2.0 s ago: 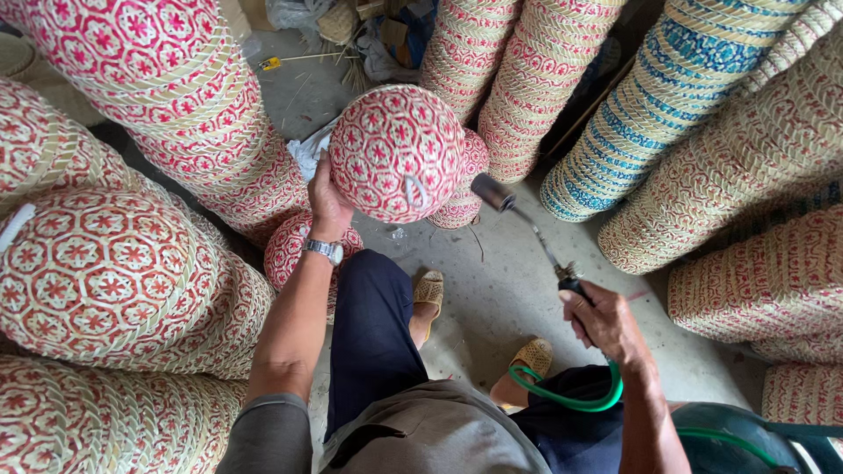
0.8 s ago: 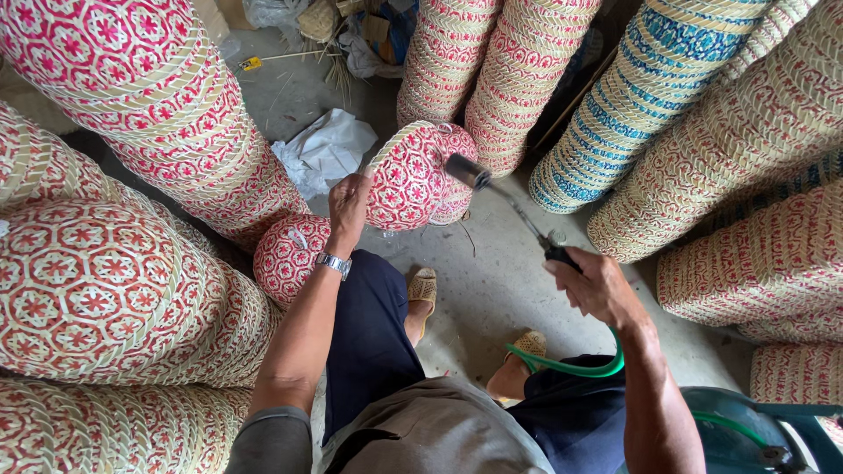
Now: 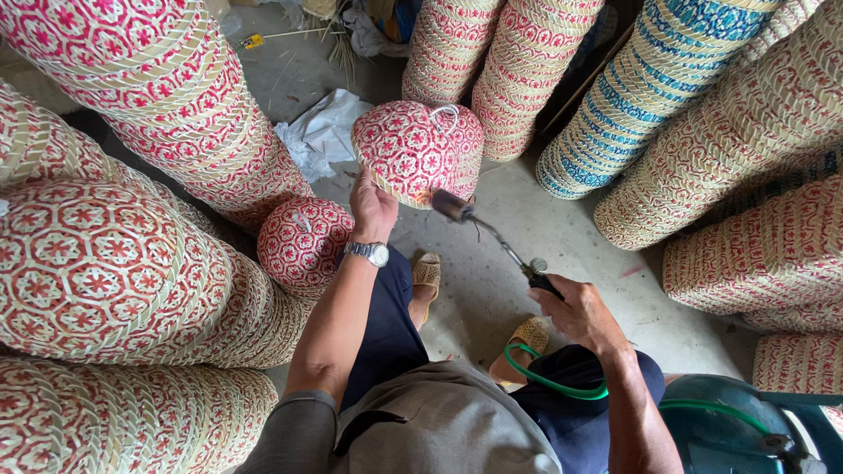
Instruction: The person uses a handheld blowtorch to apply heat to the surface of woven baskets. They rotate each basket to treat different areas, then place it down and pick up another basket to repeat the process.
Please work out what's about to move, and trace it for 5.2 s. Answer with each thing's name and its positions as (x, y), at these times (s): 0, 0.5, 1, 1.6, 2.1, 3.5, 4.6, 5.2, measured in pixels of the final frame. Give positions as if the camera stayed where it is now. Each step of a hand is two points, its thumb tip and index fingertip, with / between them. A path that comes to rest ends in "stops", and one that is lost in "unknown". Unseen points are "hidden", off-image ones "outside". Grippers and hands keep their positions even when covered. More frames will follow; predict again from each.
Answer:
blowtorch with green hose: (506, 246) (531, 231) (521, 233) (552, 224) (514, 233) (544, 221) (546, 192) (477, 252)
pink patterned woven dome basket: (406, 153) (407, 152) (401, 147) (402, 147) (410, 151) (405, 144) (488, 272) (441, 182)
left hand: (360, 167)/(371, 157) (354, 166)/(362, 159) (340, 150)/(347, 154) (333, 163)/(350, 150) (379, 168)/(385, 171) (409, 211)/(421, 200) (447, 235)/(441, 218) (411, 219)/(404, 207)
right hand: (532, 292)/(539, 298) (551, 281)/(557, 299) (553, 287)/(565, 305) (572, 270)/(579, 295) (539, 285)/(547, 304) (563, 271)/(568, 293) (542, 253)/(560, 257) (501, 293)/(509, 293)

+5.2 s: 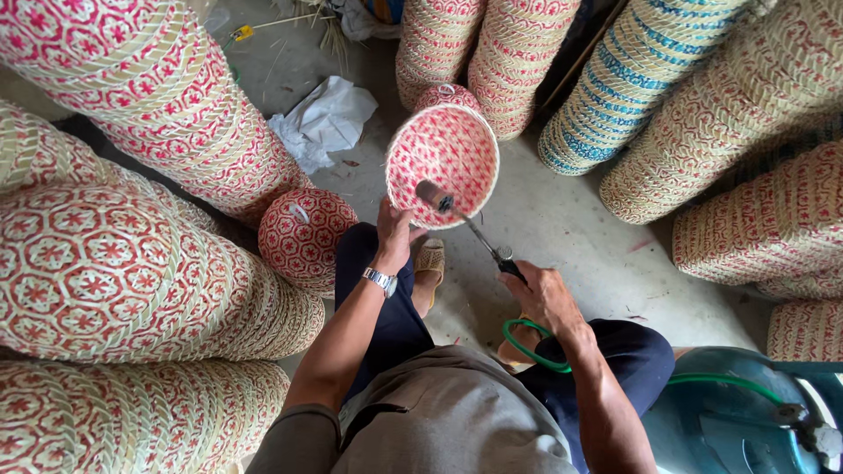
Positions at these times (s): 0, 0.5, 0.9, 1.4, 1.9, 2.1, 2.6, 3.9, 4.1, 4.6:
blowtorch with green hose: (479, 237) (497, 235) (519, 185) (591, 196) (586, 202) (579, 205) (574, 202) (605, 188) (601, 178) (591, 178)
pink patterned woven dome basket: (441, 166) (406, 144) (436, 165) (385, 143) (280, 155) (301, 204) (301, 211) (294, 216) stops
stack of pink woven baskets: (461, 164) (461, 164) (461, 164) (461, 164) (461, 164) (461, 164) (461, 164) (461, 164) (461, 164) (448, 121)
left hand: (411, 206)/(404, 194) (393, 202)/(373, 185) (405, 208)/(401, 194) (374, 205)/(375, 188) (273, 218)/(212, 187) (295, 251)/(265, 217) (329, 224)/(268, 211) (432, 149)/(426, 125) (439, 125)/(433, 97) (443, 101)/(439, 66)
right hand: (505, 278)/(513, 278) (518, 285)/(524, 283) (534, 242)/(538, 256) (586, 256)/(579, 276) (584, 258)/(575, 280) (579, 260)/(571, 282) (576, 262)/(569, 281) (592, 231)/(586, 246) (588, 222)/(583, 235) (580, 222)/(577, 235)

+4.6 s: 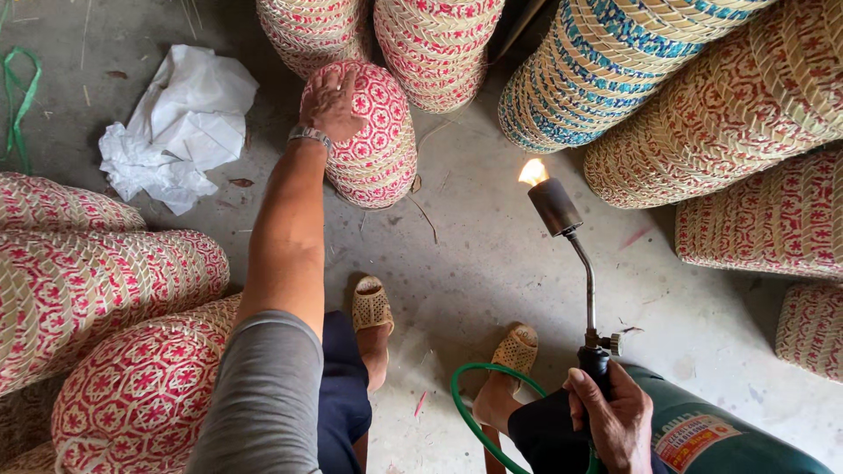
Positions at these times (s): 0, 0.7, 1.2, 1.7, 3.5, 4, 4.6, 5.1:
blowtorch with green hose: (589, 283) (593, 293) (645, 356) (594, 430) hidden hidden outside outside
pink patterned woven dome basket: (357, 109) (410, 271) (463, 372) (435, 472) outside outside (118, 392) (172, 415)
stack of pink woven baskets: (373, 174) (415, 251) hidden hidden hidden hidden hidden hidden
pink patterned woven dome basket: hidden hidden hidden (502, 434) outside stops
left hand: (364, 123)/(349, 67) (416, 305)/(422, 296) (380, 309)/(380, 306) (356, 381)/(363, 375) (352, 456)/(350, 454) (250, 436)/(235, 440) (89, 368)/(104, 328) (103, 375)/(126, 327)
right hand: (576, 369)/(571, 380) (574, 368)/(572, 377) (609, 423)/(603, 428) outside/(540, 472) unknown

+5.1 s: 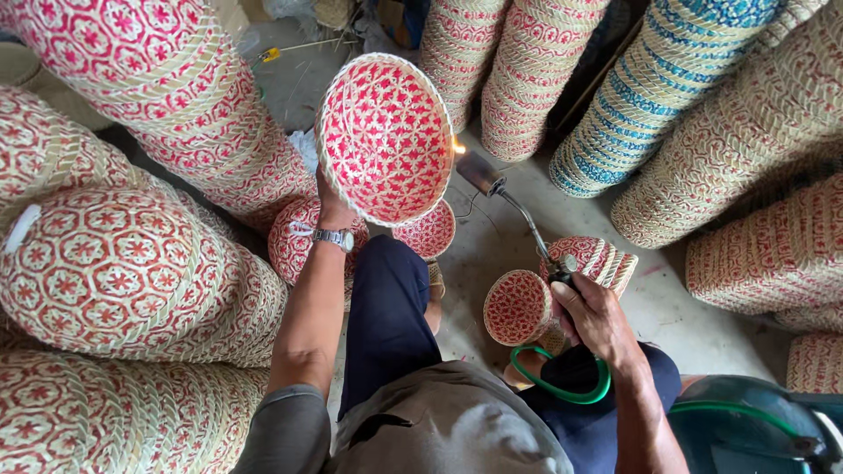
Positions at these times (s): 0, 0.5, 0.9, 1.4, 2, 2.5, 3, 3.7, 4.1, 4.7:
blowtorch with green hose: (533, 230) (548, 222) (536, 197) (534, 203) (536, 216) (568, 204) (573, 195) (501, 236) (481, 256) (494, 254)
pink patterned woven dome basket: (386, 140) (399, 165) (425, 188) (424, 195) (415, 178) (471, 228) (499, 278) (475, 207) (455, 187) (418, 167)
left hand: (331, 151)/(345, 135) (362, 164)/(368, 145) (399, 181)/(399, 157) (386, 172)/(392, 167) (364, 177)/(379, 161) (432, 228)/(449, 216) (451, 241)/(458, 223) (430, 238)/(422, 215) (421, 234)/(408, 205) (402, 222)/(389, 203)
right hand: (557, 285)/(560, 310) (569, 276)/(570, 300) (565, 249)/(569, 275) (565, 260)/(575, 282) (556, 276)/(557, 300) (530, 255)/(537, 263) (559, 258)/(575, 253) (515, 293)/(522, 292) (500, 296)/(505, 290) (517, 310)/(526, 302)

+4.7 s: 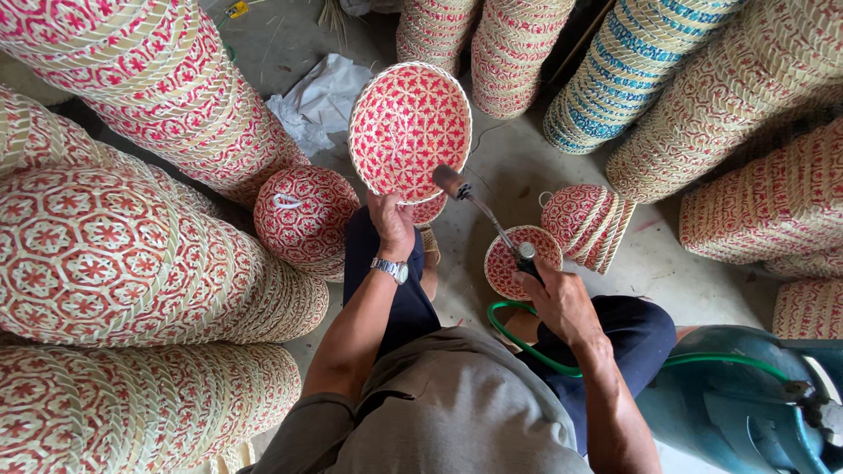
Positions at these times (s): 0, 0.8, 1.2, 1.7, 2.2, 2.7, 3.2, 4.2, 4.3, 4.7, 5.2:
blowtorch with green hose: (494, 222) (511, 219) (528, 217) (528, 199) (552, 223) (562, 210) (567, 213) (530, 203) (525, 227) (507, 216) (569, 225)
pink patterned woven dome basket: (410, 133) (407, 124) (417, 132) (449, 154) (434, 129) (442, 147) (447, 161) (472, 174) (467, 170) (473, 169) (431, 153)
left hand: (396, 193)/(381, 174) (402, 185)/(388, 173) (405, 191)/(392, 178) (421, 201)/(412, 185) (387, 163)/(385, 154) (390, 167)/(391, 143) (402, 163)/(403, 145) (421, 168)/(427, 171) (416, 170)/(422, 169) (419, 170)/(426, 166) (380, 129)/(381, 144)
right hand: (520, 279)/(529, 270) (532, 280)/(541, 275) (543, 270)/(552, 257) (534, 243)/(544, 236) (566, 275)/(567, 292) (574, 257)/(573, 283) (574, 259)/(573, 287) (541, 254)/(541, 242) (530, 264)/(539, 264) (528, 260)/(529, 257) (589, 280)/(584, 304)

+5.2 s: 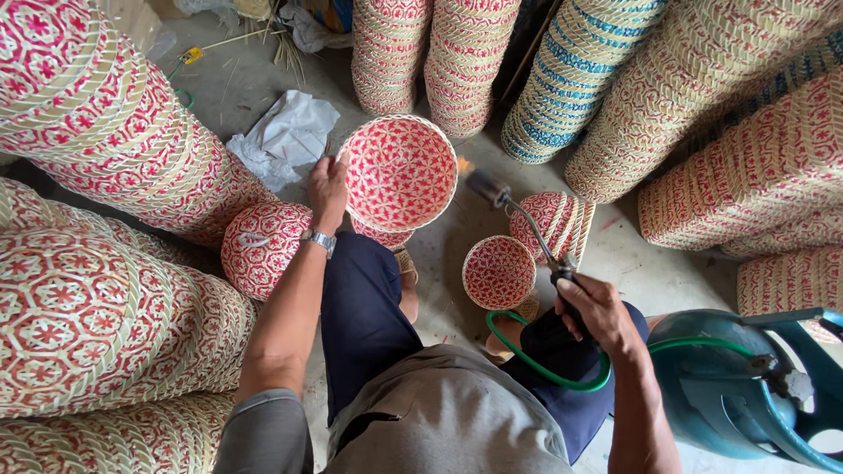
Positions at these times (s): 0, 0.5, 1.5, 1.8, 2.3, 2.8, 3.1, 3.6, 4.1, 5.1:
blowtorch with green hose: (535, 230) (543, 224) (550, 222) (542, 223) (537, 222) (545, 217) (555, 211) (574, 204) (557, 207) (542, 235)
pink patterned woven dome basket: (396, 174) (398, 159) (427, 187) (455, 193) (430, 187) (419, 203) (413, 190) (406, 165) (408, 139) (404, 147)
left hand: (344, 156)/(347, 170) (348, 125)/(342, 114) (426, 150)/(415, 124) (452, 184)/(451, 164) (426, 194)/(424, 179) (395, 178)/(394, 185) (371, 166)/(375, 174) (331, 155)/(347, 144) (339, 161)/(357, 145) (343, 160)/(353, 151)
right hand: (560, 282)/(559, 306) (568, 274)/(566, 298) (575, 276)/(575, 302) (567, 276)/(570, 301) (563, 271)/(568, 288) (583, 261)/(582, 274) (593, 260)/(601, 284) (608, 254)/(612, 281) (593, 261)/(594, 287) (574, 274)/(579, 298)

